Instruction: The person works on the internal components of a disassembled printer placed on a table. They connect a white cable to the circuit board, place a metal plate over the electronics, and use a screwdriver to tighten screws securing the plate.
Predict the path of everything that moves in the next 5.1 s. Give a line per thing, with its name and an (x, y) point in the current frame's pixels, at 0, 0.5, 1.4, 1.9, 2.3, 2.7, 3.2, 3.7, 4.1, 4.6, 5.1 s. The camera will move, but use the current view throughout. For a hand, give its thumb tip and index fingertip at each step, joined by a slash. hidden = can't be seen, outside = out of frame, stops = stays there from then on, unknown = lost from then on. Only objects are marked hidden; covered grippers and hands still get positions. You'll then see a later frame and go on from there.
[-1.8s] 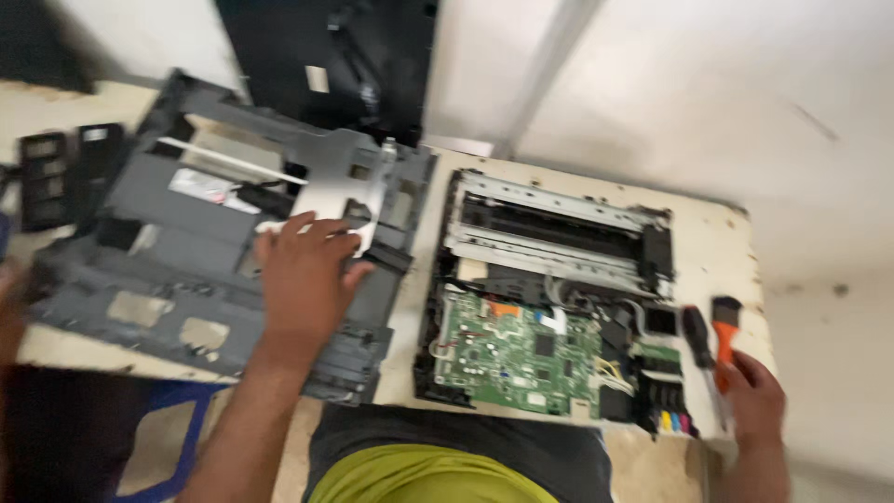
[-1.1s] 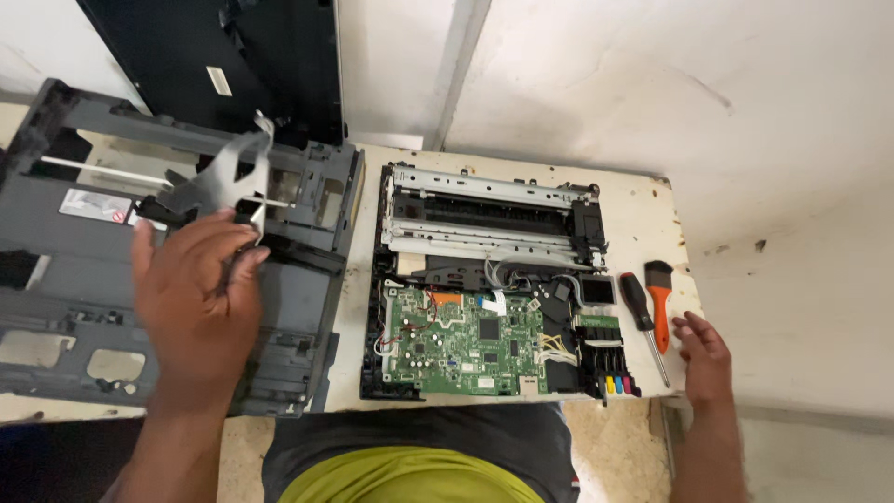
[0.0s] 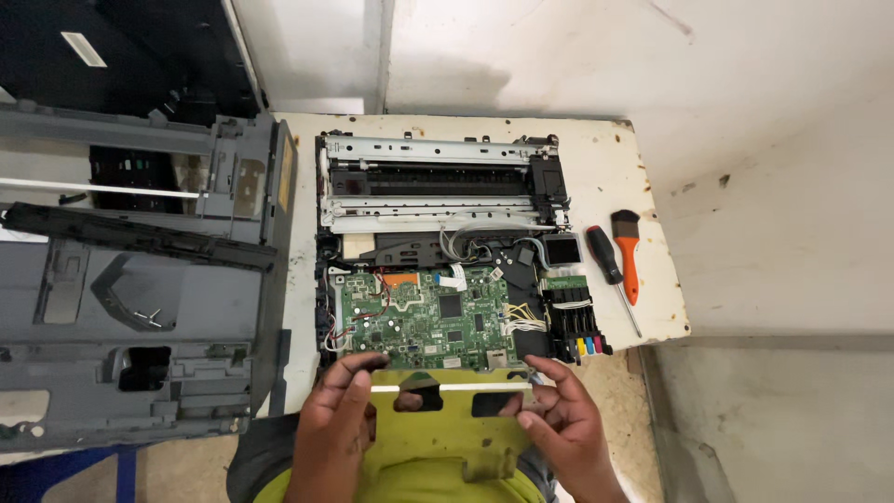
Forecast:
silver metal shield plate: (447, 426) (660, 288) (603, 208) (611, 209) stops
white flat ribbon cable: (453, 278) (453, 278) (461, 271) stops
left hand: (364, 373)/(387, 359) (407, 346)/(402, 299) (467, 253)/(462, 245) (462, 256)/(461, 248) (459, 249)/(450, 240) (460, 247)/(452, 234) (394, 424)/(406, 407) (390, 436)/(403, 427) (379, 438)/(395, 425) stops
right hand: (521, 412)/(530, 358) (728, 316)/(743, 286) (639, 224)/(652, 215) (572, 280)/(583, 269) (471, 285)/(472, 284) (463, 280)/(467, 279) (471, 275)/(472, 271) stops

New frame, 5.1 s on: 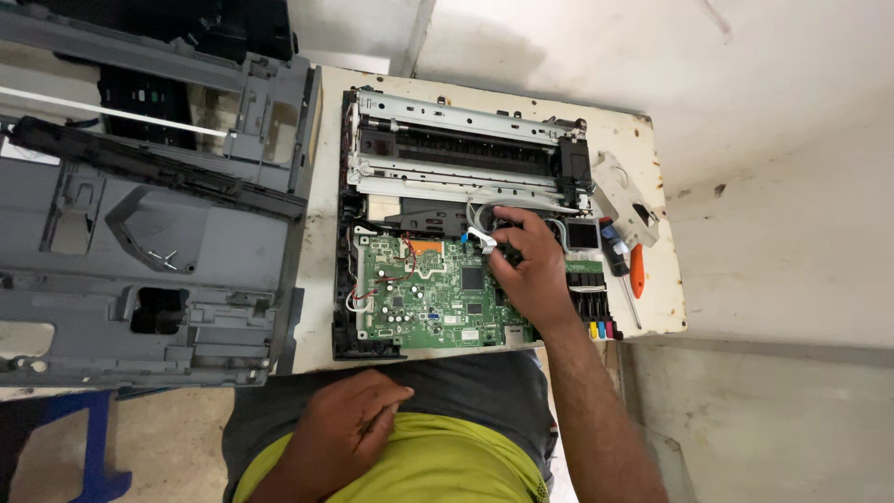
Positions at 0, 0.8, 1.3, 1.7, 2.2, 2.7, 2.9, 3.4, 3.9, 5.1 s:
left hand: (393, 406)/(413, 393) (475, 249)/(467, 248) (475, 248)/(467, 245) (472, 252)/(466, 251) (467, 256)/(458, 259) (473, 254)/(464, 255) (471, 255)/(463, 256) (466, 267)/(462, 254) (483, 268)/(475, 259) (395, 390)/(404, 354)
right hand: (497, 248)/(490, 246) (488, 247)/(489, 242) (487, 251)/(493, 247) (486, 251)/(487, 246) (484, 256)/(487, 248) (482, 256)/(484, 249) (484, 253)/(484, 246) (498, 264)/(495, 254) stops

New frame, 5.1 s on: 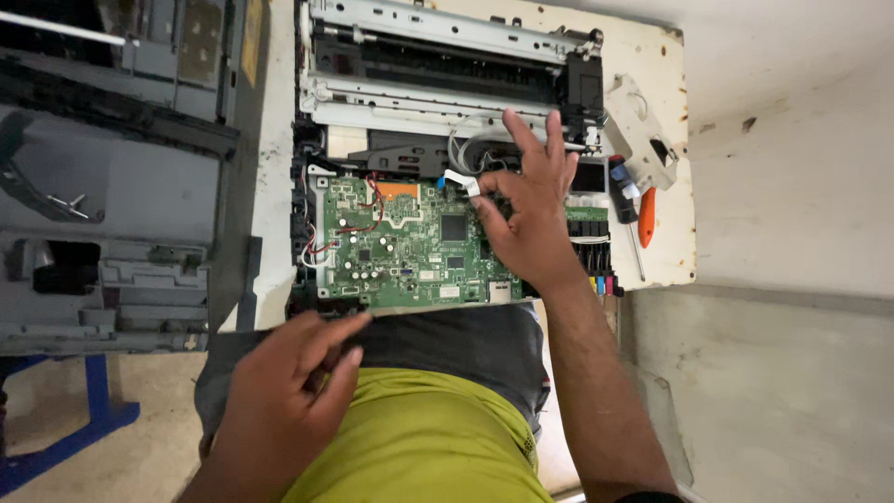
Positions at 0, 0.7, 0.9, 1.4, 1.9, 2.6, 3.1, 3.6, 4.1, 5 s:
left hand: (354, 355)/(367, 314) (363, 367)/(378, 338) (360, 365)/(376, 335) (362, 362)/(375, 333) (448, 204)/(443, 199) (454, 199)/(451, 197) (450, 199)/(449, 194) (402, 204)/(399, 175) (444, 189)/(437, 170) (445, 189)/(461, 180)
right hand: (479, 197)/(482, 204) (476, 199)/(480, 209) (474, 200)/(479, 210) (475, 200)/(479, 210) (469, 203)/(474, 203) (468, 201)/(469, 196) (467, 201)/(468, 200) (483, 212)/(491, 194) (496, 258)/(501, 258) (466, 200)/(472, 163)

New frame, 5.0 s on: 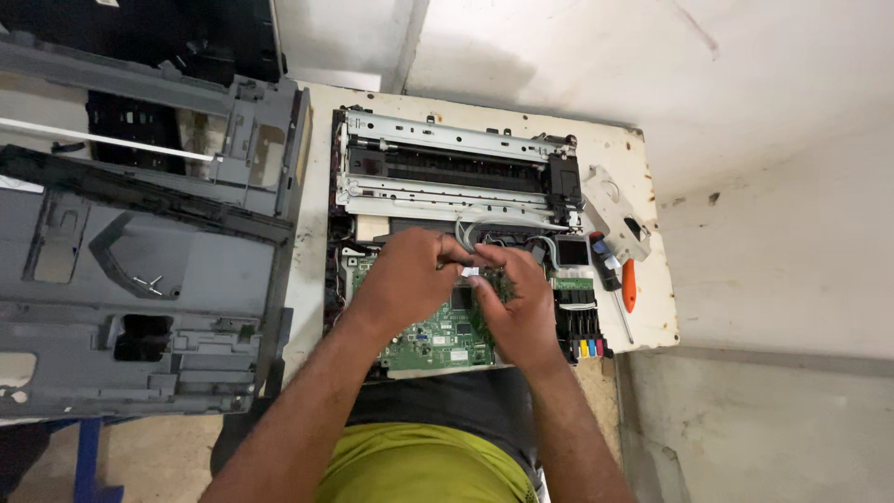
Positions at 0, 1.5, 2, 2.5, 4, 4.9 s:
white flat ribbon cable: (469, 270) (450, 250) (467, 269) stops
left hand: (457, 270)/(469, 262) (430, 254)/(425, 215) (394, 399)/(408, 365) (399, 390)/(346, 302) (394, 387)/(354, 313) (406, 394)/(330, 300)
right hand: (474, 277)/(478, 248) (471, 267)/(465, 271) (468, 270)/(467, 278) (467, 268)/(470, 273) (475, 269)/(476, 276) (474, 273)/(476, 281)

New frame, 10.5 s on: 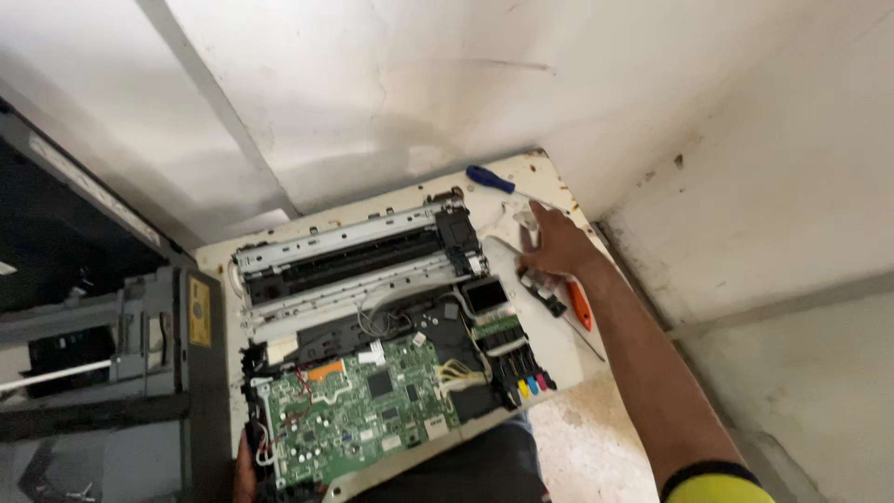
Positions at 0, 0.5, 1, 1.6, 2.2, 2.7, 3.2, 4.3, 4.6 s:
silver metal shield plate: (522, 231) (571, 238) (389, 400) (312, 418) (386, 362) (462, 322) (428, 373) (367, 483) (343, 475)
right hand: (516, 264)/(533, 205) (566, 248)/(574, 190) (431, 439)/(392, 340) (366, 444)/(286, 383) (407, 414)/(389, 295) (442, 353)/(496, 269) (406, 394)/(464, 289) (459, 479)/(460, 453) (438, 476)/(440, 449)

